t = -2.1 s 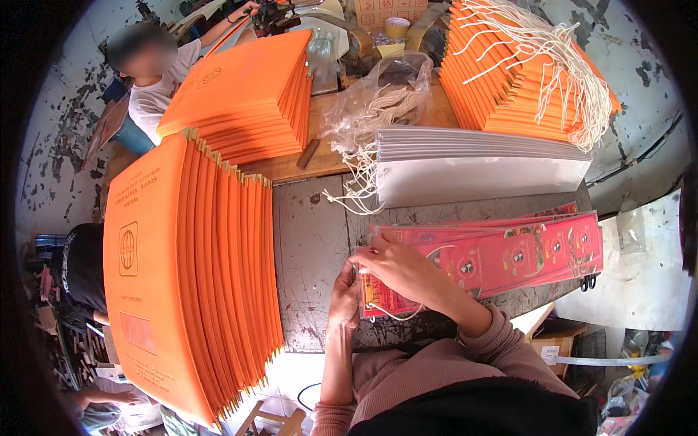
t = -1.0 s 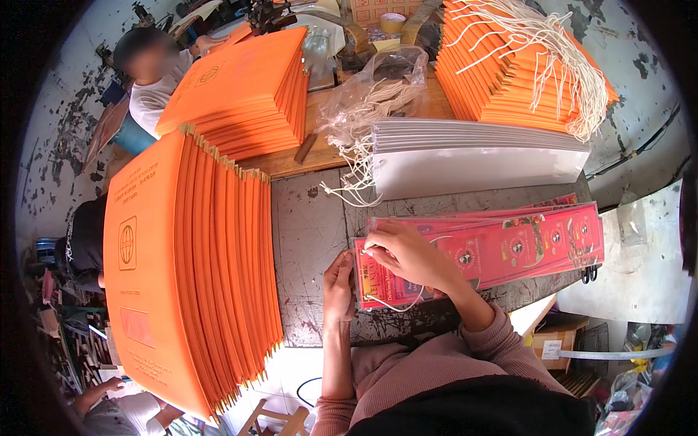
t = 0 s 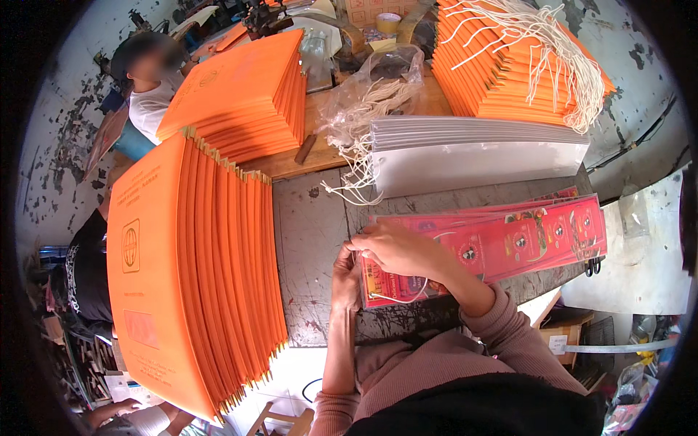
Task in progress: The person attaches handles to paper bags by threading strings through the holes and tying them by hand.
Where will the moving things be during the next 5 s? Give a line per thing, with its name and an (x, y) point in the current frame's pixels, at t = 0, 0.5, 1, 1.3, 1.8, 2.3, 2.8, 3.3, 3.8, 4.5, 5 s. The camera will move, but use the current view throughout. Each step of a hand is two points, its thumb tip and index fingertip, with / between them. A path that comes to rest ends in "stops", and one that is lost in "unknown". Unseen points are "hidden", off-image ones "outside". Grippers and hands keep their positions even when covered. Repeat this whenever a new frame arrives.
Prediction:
red printed bag with white back: (485, 250) (486, 250) (483, 250) (482, 254) (484, 256) (499, 263) (495, 252) (488, 252) (493, 250) stops
white string: (399, 301) (400, 297) (338, 272) (329, 278) (336, 278) (350, 279) (364, 280) (347, 308) (361, 275) (359, 255) (351, 261)
left hand: (366, 256)/(365, 248) (359, 251)/(362, 247) (323, 264)/(327, 259) (313, 275)/(331, 269) (303, 294)/(338, 243) (368, 296)/(357, 251) (349, 302)/(344, 277) (346, 299)/(358, 290) (354, 279)/(356, 271) (362, 265)/(358, 250) (346, 260)/(346, 256)
right hand: (365, 255)/(355, 248) (372, 253)/(381, 244) (341, 265)/(335, 252) (344, 276)/(344, 267) (345, 286)/(347, 275) (333, 312)/(335, 308) (374, 282)/(376, 275) (355, 308)/(360, 303) (365, 265)/(364, 259) (370, 264)/(366, 255) (367, 266)/(361, 254)

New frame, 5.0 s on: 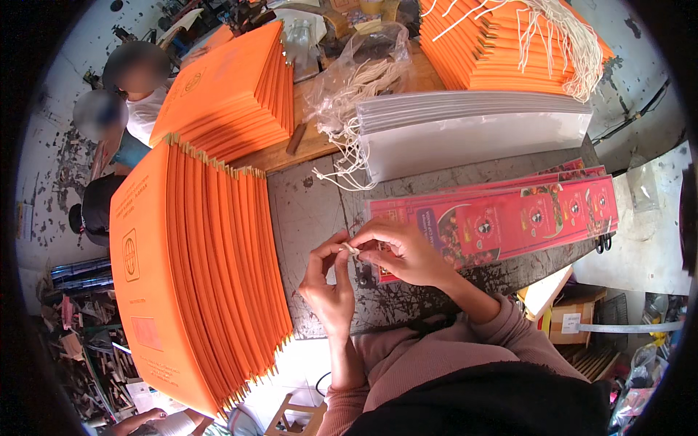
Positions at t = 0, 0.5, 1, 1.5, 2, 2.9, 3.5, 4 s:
red printed bag with white back: (498, 226) (498, 226) (489, 221) (484, 153) (488, 162) (490, 156) (486, 152) (486, 152)
white string: (351, 250) (340, 256) (304, 246) (330, 184) (366, 188) stops
stack of white-backed bags with handles: (473, 122) (473, 122) (473, 122) (473, 122) (485, 135) (489, 138) (483, 134) (483, 134)
stack of red printed bags: (483, 194) (483, 194) (483, 194) (483, 194) (483, 194) (483, 194) (483, 194) (545, 195)
left hand: (341, 250)/(339, 245) (348, 253)/(342, 251) (281, 257)/(278, 257) (310, 194)/(307, 192) (374, 176)/(335, 130) (393, 174)/(382, 158) (347, 182)/(332, 157) (315, 250)/(329, 230)
right hand: (361, 255)/(355, 243) (364, 251)/(353, 228) (434, 255)/(422, 231) (517, 155)/(518, 142) (583, 154)/(602, 123) (581, 131)/(583, 113) (604, 146)/(598, 140) (610, 202)/(602, 195)

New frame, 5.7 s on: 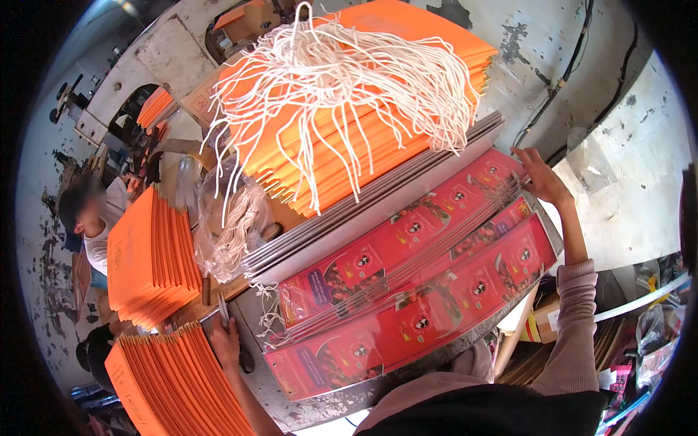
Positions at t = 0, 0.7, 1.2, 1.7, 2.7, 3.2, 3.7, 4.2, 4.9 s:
red printed bag with white back: (398, 234) (386, 229) (394, 221) stops
stack of red printed bags: (420, 300) (420, 300) (420, 300) (418, 305) (457, 294) (451, 286) (455, 280) stops
red printed bag with white back: (423, 323) (423, 323) (423, 323) (426, 326) (463, 306) (457, 301) (459, 291) stops
left hand: (233, 322)/(219, 313) (283, 306)/(266, 279) (260, 336)/(233, 292) (266, 373)/(263, 351) (313, 345)/(310, 325) (240, 226)/(239, 224) (272, 273)/(270, 272) (328, 281)/(322, 272) (377, 256)/(386, 264)
right hand: (528, 184)/(517, 153) (500, 130)/(497, 118) (530, 152)/(522, 153) (532, 215)/(522, 218) (567, 181)/(562, 193) (559, 216)/(553, 204) (594, 359)/outside (601, 374)/outside (435, 318)/(427, 324)

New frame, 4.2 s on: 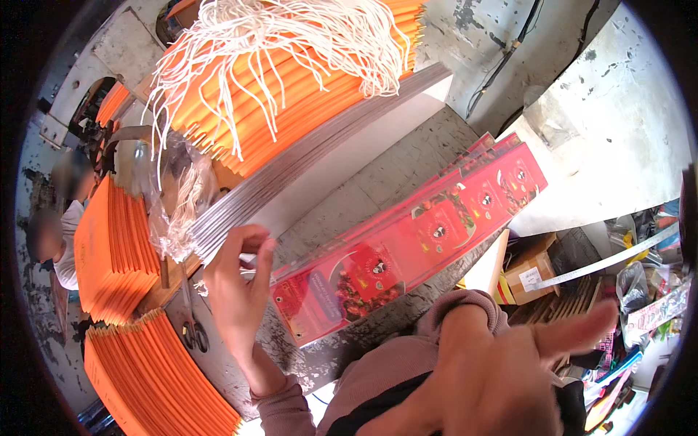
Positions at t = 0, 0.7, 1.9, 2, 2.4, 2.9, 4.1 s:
stack of red printed bags: (409, 238) (409, 238) (409, 238) (409, 238) (399, 246) (389, 242) (414, 259)
red printed bag with white back: (412, 249) (412, 249) (412, 249) (412, 249) (409, 257) (406, 249) (434, 269)
white string: hidden (293, 171) (375, 195) (385, 191) (381, 203) (372, 219) (474, 156)
left hand: (260, 240)/(255, 233) (303, 209)/(316, 218) (254, 319)/(272, 298) (247, 305)/(275, 279) (250, 287)/(273, 268) (258, 306)/(275, 288) (289, 331)/(308, 317)
right hand: (575, 308)/(514, 416) (367, 265)/(362, 275) (366, 261)/(353, 253) (360, 258)/(349, 251) (355, 266)/(346, 260) (361, 285)/(348, 280) (527, 137)/(521, 136)

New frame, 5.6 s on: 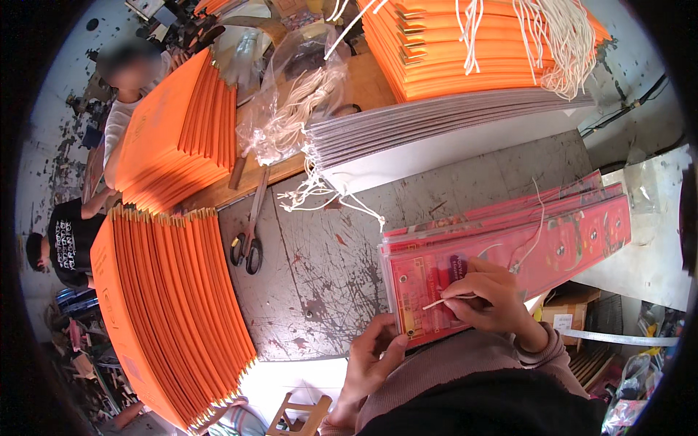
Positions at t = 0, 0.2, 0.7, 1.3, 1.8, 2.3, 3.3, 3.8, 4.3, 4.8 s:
white string: (363, 208) (363, 208) (363, 208) (363, 208) (363, 208) (363, 208) (363, 208) (330, 219) (351, 212) (351, 212)
red printed bag with white back: (510, 258) (497, 260) (496, 263) (497, 261) (500, 262) (490, 259) (498, 258) stops
white string: (531, 245) (508, 251) (478, 264) (476, 262) (471, 261) (416, 311) (401, 311) (412, 304) (404, 313) (401, 313)
left hand: (399, 337)/(400, 322) (368, 322)/(371, 314) (358, 307)/(371, 305) (367, 310)/(375, 305) (370, 313)/(377, 303) (337, 289)/(339, 285) (355, 233)/(365, 211) (332, 248)/(336, 240) (370, 265)/(380, 255) (372, 269)/(380, 259)
right hand: (448, 303)/(450, 295) (433, 305)/(436, 293) (402, 325)/(393, 311) (399, 326)/(392, 310) (394, 325)/(386, 311) (467, 310)/(478, 300) (398, 259)/(399, 251) (406, 256)/(406, 249) (400, 275)/(396, 261) (393, 281)/(387, 263)

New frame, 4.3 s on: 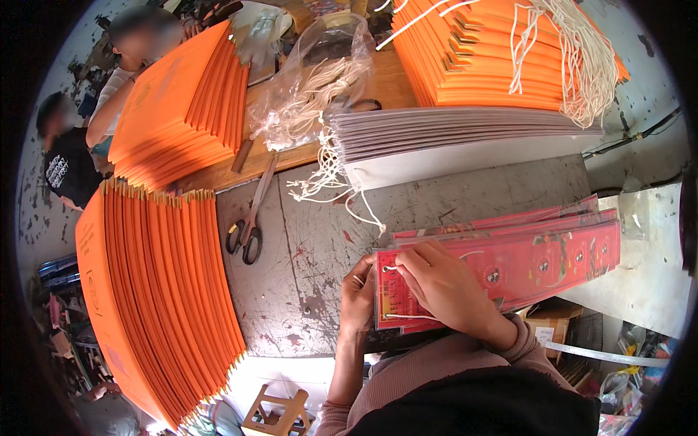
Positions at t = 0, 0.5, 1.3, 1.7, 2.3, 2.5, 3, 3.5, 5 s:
white string: (408, 316) (404, 316) (391, 318) (387, 291) (396, 285) (399, 285) (403, 287) (393, 285) (358, 308)
left hand: (375, 266)/(384, 256) (376, 270)/(384, 261) (377, 274)/(382, 261) (282, 309)/(293, 303) (358, 327)/(377, 309) (347, 355)/(390, 294) (334, 386)/(382, 321) (338, 315)/(360, 313) (348, 303)/(337, 302)
right hand: (410, 278)/(407, 264) (401, 284)/(396, 265) (383, 288)/(381, 267) (382, 304)/(387, 269) (387, 332)/(384, 318) (383, 343)/(379, 332) (380, 348)/(382, 341) (366, 354)/(362, 357) (367, 309)/(360, 295)

